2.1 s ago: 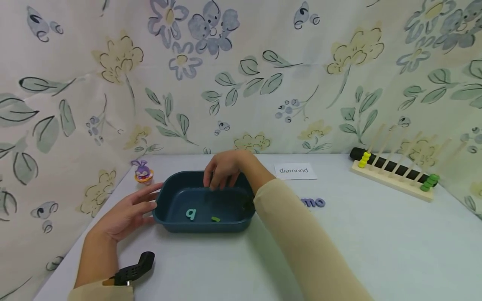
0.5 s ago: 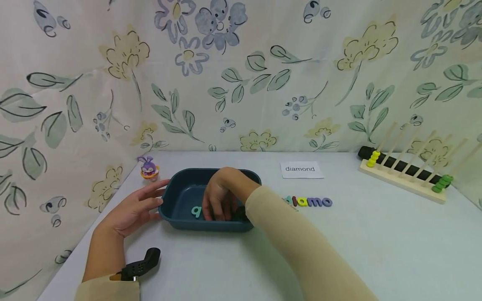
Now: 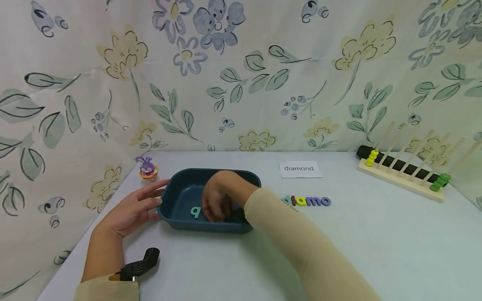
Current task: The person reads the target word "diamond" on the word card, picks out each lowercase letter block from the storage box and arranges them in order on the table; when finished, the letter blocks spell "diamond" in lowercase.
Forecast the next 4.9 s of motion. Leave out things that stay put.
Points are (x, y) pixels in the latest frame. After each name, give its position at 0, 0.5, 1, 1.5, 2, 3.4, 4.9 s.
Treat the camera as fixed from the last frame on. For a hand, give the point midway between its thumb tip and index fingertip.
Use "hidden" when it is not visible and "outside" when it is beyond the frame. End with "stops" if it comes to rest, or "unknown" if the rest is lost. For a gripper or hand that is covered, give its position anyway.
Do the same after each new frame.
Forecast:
green letter n block: hidden (221, 217) (218, 204) (217, 194) (222, 193) (270, 176) (336, 187)
right hand: (216, 223) (218, 215) (214, 203) (213, 195) (216, 193) (267, 178) (336, 191)

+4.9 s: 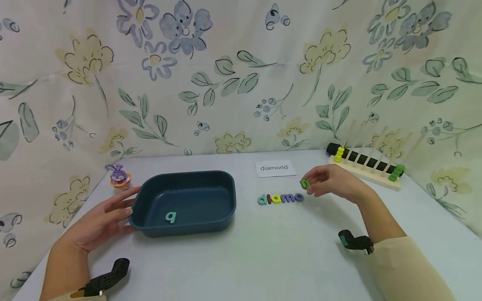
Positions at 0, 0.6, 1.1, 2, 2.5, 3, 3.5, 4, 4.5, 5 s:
green letter n block: (305, 183) (310, 193) (309, 196) stops
right hand: (305, 187) (312, 195) (309, 198) (308, 198) (306, 177) (290, 171) (265, 167) (241, 172) (220, 174) (200, 177)

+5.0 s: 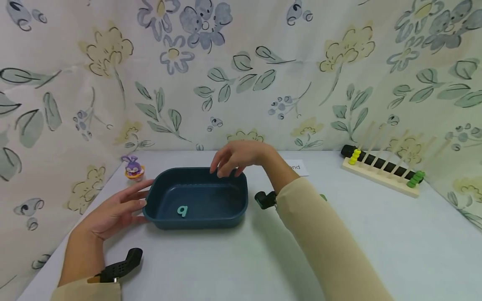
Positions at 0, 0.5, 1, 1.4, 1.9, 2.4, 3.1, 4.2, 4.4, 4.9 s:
teal letter d block: (182, 211) (182, 211) (182, 211) (182, 211) (182, 211) (187, 211) (188, 206) (188, 197) (187, 183) (190, 175)
right hand: (214, 174) (201, 182) (195, 188) (188, 198) (182, 209) (185, 213) (188, 208) (191, 198) (190, 188) (189, 181)

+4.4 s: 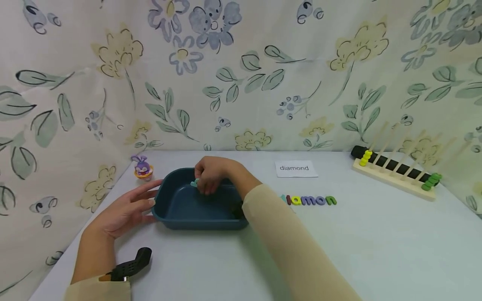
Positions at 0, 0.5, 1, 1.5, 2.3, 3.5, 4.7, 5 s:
teal letter d block: (195, 183) (199, 176) (204, 174) (212, 177) (231, 174) (262, 163) (310, 166) (324, 171)
right hand: (198, 188) (197, 181) (204, 179) (210, 177) (223, 170) (260, 162) (310, 167) (323, 172)

